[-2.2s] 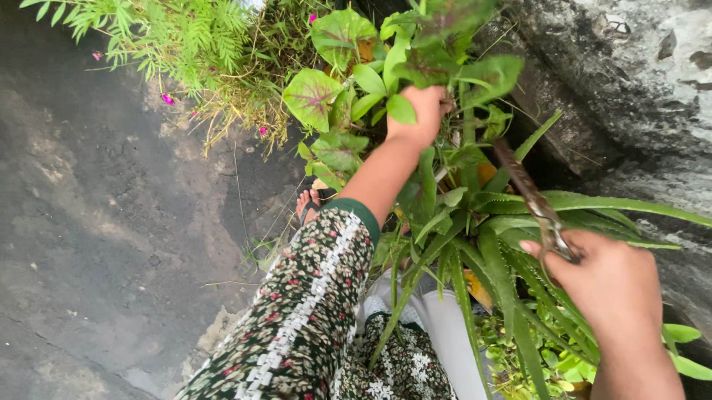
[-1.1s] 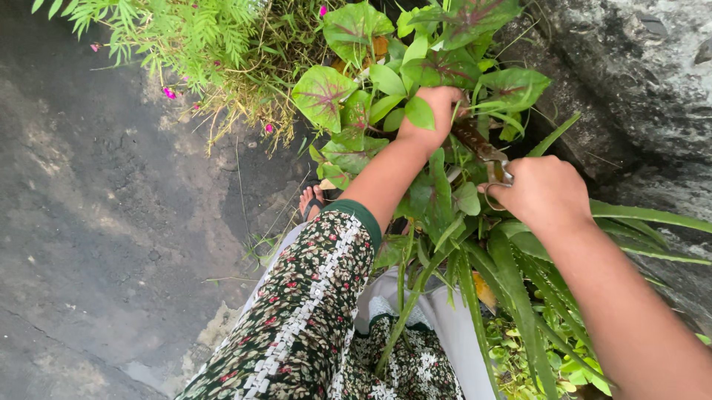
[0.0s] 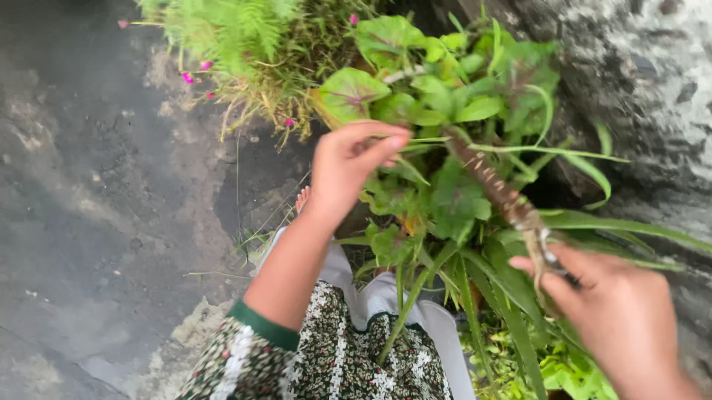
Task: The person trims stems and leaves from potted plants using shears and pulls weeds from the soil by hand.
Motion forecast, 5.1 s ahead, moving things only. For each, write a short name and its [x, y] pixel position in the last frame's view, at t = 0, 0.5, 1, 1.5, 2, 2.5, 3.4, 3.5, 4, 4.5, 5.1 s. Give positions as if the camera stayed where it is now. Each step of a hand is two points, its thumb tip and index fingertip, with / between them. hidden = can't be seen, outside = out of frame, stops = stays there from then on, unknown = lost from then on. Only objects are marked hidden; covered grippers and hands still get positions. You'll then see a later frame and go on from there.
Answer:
rusty metal shears: [521, 213] [293, 245] [275, 239] [354, 234] [422, 177] [438, 186] [419, 174] [419, 174] [416, 177] [410, 190] [334, 230]
long thin grass stems: [445, 142] [175, 184] [126, 177] hidden hidden hidden hidden hidden hidden hidden hidden
small green leaf snippet: hidden hidden hidden hidden hidden hidden [396, 146] [397, 146] [378, 123] [297, 145] hidden
left hand: [397, 142]/[403, 134] [185, 171]/[190, 164] [164, 175]/[142, 169] [274, 162]/[268, 148] [403, 146]/[392, 135] [395, 145]/[393, 142] [393, 148]/[392, 148] [393, 147]/[392, 148] [376, 128]/[374, 127] [281, 158]/[268, 154] [272, 170]/[268, 166]
right hand: [537, 270]/[532, 246] [314, 288]/[328, 275] [272, 270]/[288, 271] [359, 287]/[358, 276] [427, 194]/[416, 217] [433, 219]/[442, 221] [423, 214]/[449, 208] [422, 214]/[449, 208] [426, 216]/[445, 210] [414, 227]/[433, 221] [329, 271]/[359, 247]

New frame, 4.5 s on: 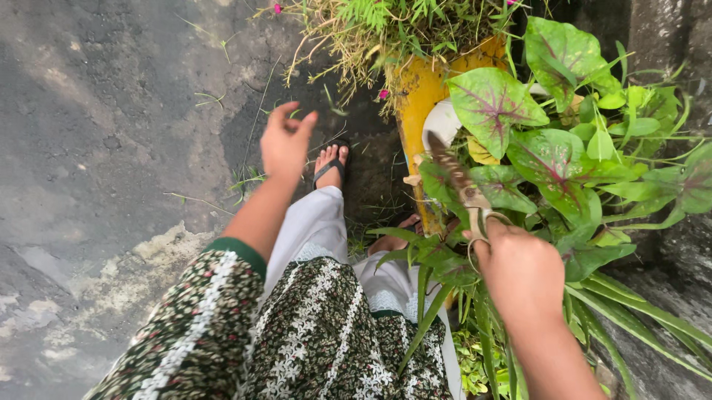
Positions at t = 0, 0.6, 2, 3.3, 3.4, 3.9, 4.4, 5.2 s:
rusty metal shears: [473, 200] [384, 227] [525, 352] [512, 290] [510, 288] [485, 287] [469, 278] [519, 342]
grassy weed tuft: hidden hidden hidden [463, 222] [453, 213] [399, 219] [130, 129] hidden
left hand: [315, 116]/[297, 107] [294, 125]/[288, 119] [496, 244]/[468, 222] [460, 218]/[453, 217] [452, 218]/[447, 216] [382, 232]/[374, 228] [161, 133]/[138, 148] outside/[88, 367]
right hand: [468, 241]/[490, 240] [376, 275]/[406, 251] outside [515, 323]/[505, 328] [512, 321]/[505, 329] [480, 310]/[483, 325] [470, 319]/[491, 331] outside

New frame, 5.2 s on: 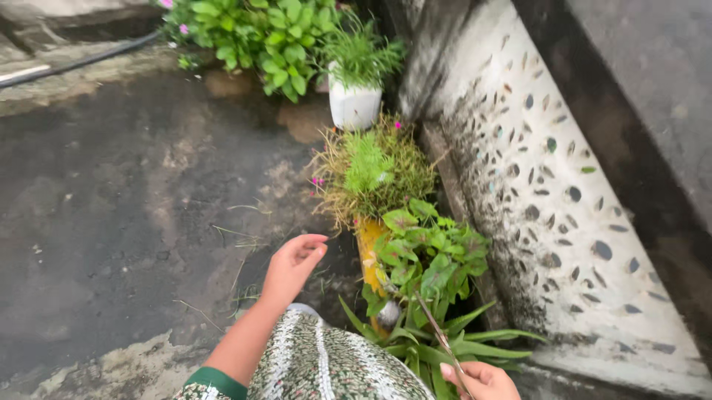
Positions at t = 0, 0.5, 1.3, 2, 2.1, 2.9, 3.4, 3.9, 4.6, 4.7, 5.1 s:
rusty metal shears: [441, 336] [429, 302] [321, 234] [363, 114] [372, 95] [395, 126] [411, 71] [401, 93] [413, 135] [419, 136] [423, 120]
small grass sprig: hidden hidden hidden hidden hidden hidden hidden hidden [371, 63] [371, 63] [386, 83]
left hand: [322, 250]/[323, 240] [298, 248]/[306, 237] [194, 224]/[208, 218] [274, 99]/[284, 96] [292, 81]/[301, 78] [341, 60]/[345, 63] [379, 53]/[383, 54] [391, 44]/[395, 44] [416, 82]/[390, 69] [412, 93]/[385, 75] [394, 102]/[390, 105]
right hand: [446, 372]/[449, 377] [434, 325]/[429, 337] [324, 255]/[329, 267] [365, 134]/[375, 150] [372, 115]/[382, 131] [385, 137]/[406, 136] [402, 83]/[420, 76] [407, 101]/[409, 97] [410, 139]/[407, 145] [417, 138]/[411, 145] [424, 117]/[417, 131]

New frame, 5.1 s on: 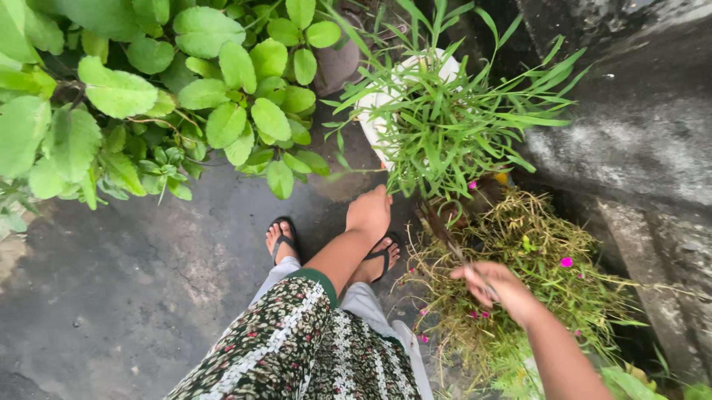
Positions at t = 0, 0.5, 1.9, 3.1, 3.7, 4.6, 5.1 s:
rusty metal shears: [461, 258] [426, 213] [419, 204] [455, 246] [421, 179] [453, 213] [474, 227]
small grass sprig: [362, 170] [386, 182] [390, 187] [378, 244] stops
few green grass blades: hidden hidden [370, 105] [425, 137] [401, 163] hidden hidden
left hand: [388, 198]/[381, 200] [380, 200]/[382, 197] [380, 193]/[386, 200] [409, 147]/[428, 125] [394, 177]/[402, 174] [403, 165]/[383, 113] [469, 120]/[478, 23]
right hand: [465, 269]/[454, 279] [426, 218]/[422, 233] [424, 224]/[422, 239] [461, 268]/[449, 279] [431, 197]/[425, 216] [448, 232]/[459, 247] [463, 249]/[465, 255]

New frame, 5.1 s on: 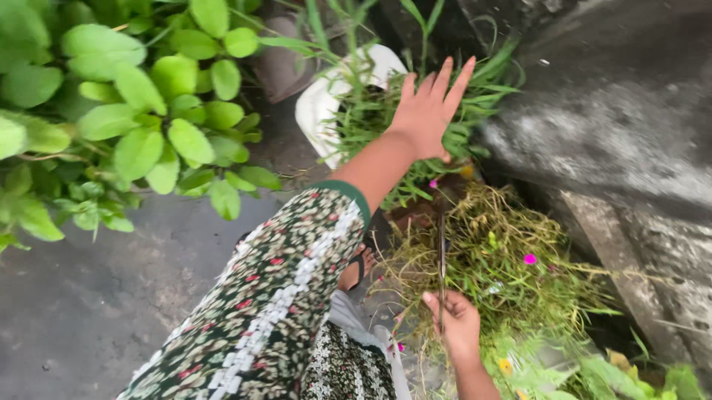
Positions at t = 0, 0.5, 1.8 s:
rusty metal shears: [442, 272] [445, 222] [392, 123]
bunch of long leafy grass stalks: [484, 94] [472, 122] [461, 127]
left hand: [447, 162]/[466, 63] [441, 140]/[440, 134] [419, 154]/[425, 131]
right hand: [428, 296]/[429, 301] [417, 248]/[459, 240] [402, 186]/[423, 176]

